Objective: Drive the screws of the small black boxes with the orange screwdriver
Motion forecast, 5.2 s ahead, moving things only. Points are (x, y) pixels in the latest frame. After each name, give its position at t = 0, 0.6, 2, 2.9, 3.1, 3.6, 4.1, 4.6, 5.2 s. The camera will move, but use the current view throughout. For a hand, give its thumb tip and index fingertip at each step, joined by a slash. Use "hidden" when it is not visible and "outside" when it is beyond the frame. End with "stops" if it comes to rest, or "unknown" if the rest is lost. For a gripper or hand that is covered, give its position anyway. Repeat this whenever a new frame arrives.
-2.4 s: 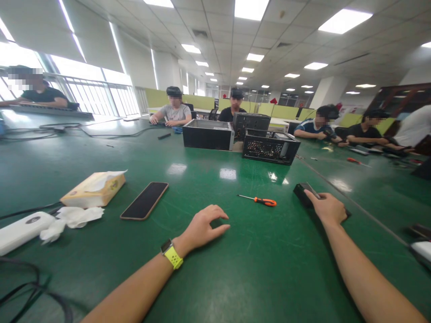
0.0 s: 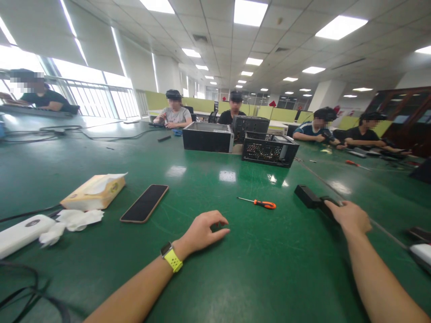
small black box: hidden (325, 189) (238, 235) stops
orange and black screwdriver: (261, 204) (261, 204) (261, 204) (277, 210) (276, 210) (277, 209) (268, 207) (268, 207) (265, 204)
clear tester screwdriver: hidden (354, 193) (264, 218) stops
left hand: (228, 231)/(228, 227) (228, 231)/(228, 225) (231, 239)/(232, 225) (232, 239)/(233, 223) (232, 239)/(234, 222) (232, 238)/(235, 220) (233, 239)/(234, 223) stops

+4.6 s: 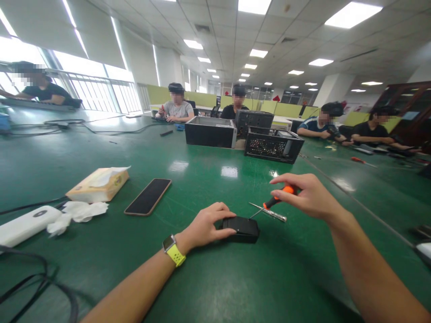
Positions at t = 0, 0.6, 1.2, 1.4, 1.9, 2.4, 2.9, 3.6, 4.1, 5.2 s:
orange and black screwdriver: (272, 202) (270, 199) (273, 203) (272, 199) (274, 204) (271, 204) (267, 204) (266, 206) (266, 211) (271, 205)
right hand: (274, 193)/(271, 186) (276, 194)/(270, 183) (278, 195)/(273, 186) (278, 195)/(273, 186) (278, 195)/(274, 189) (278, 194)/(277, 192) (273, 196)/(271, 194) (274, 197)/(272, 194) (271, 205)/(275, 203) (277, 195)/(276, 196)

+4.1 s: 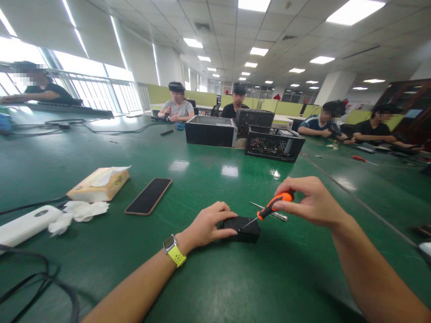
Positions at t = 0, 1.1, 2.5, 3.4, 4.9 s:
orange and black screwdriver: (267, 211) (272, 204) stops
clear tester screwdriver: (273, 214) (273, 214) (274, 239) (270, 229) (276, 218)
right hand: (272, 205)/(276, 203) (278, 194)/(277, 195) (292, 242)/(291, 240) (275, 235)/(275, 235) (265, 222)/(263, 211)

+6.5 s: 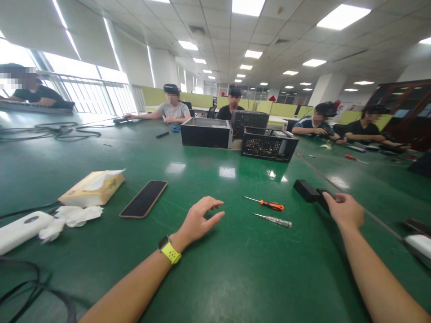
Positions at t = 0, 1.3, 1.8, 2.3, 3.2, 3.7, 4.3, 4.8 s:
small black box: (306, 190) (306, 190) (306, 190) (305, 190) (235, 230) stops
orange and black screwdriver: (268, 204) (269, 202) (330, 211) (316, 197) (258, 226) (279, 204) (251, 194) (255, 192)
left hand: (223, 213)/(224, 205) (224, 216)/(226, 210) (225, 217)/(227, 211) (225, 219)/(227, 212) (229, 240)/(232, 220) (230, 236)/(231, 222) stops
right hand: (324, 194)/(335, 197) (273, 206)/(274, 203) (323, 189)/(321, 188) (305, 194)/(316, 195) (250, 244)/(244, 223) (284, 181)/(280, 189) (267, 176)/(267, 186) (263, 177)/(264, 188)

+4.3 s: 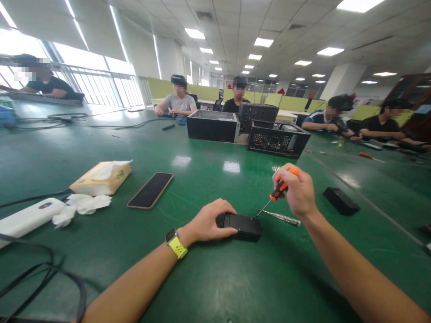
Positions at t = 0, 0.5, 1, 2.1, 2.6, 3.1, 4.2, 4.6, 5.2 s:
orange and black screwdriver: (277, 192) (274, 193) (271, 194) (278, 204) (274, 203) (267, 207) (270, 210) (268, 211) (270, 216)
right hand: (280, 172)/(279, 182) (275, 173)/(276, 184) (268, 177)/(271, 188) (279, 197)/(301, 203) (278, 194)/(287, 198) (269, 199)/(278, 203) (270, 204)/(290, 207) (274, 209)/(282, 208) (269, 216)/(296, 215)

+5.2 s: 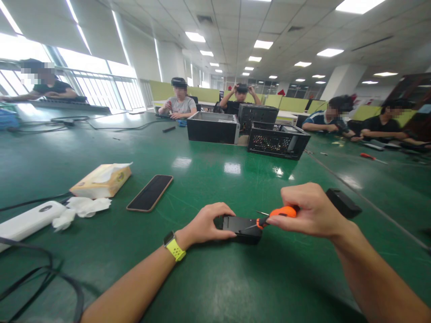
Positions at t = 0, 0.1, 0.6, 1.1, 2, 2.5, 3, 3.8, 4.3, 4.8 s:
orange and black screwdriver: (268, 219) (268, 218) (265, 212) (262, 211) (267, 214) (265, 211) (265, 210) (268, 216) stops
right hand: (268, 219)/(294, 219) (267, 218)/(293, 217) (273, 213)/(273, 205) (279, 209)/(267, 197) (274, 213)/(285, 210) (274, 211)/(281, 206) (277, 212)/(279, 204) (276, 215)/(294, 214) (277, 213)/(289, 211) (277, 215)/(288, 212)

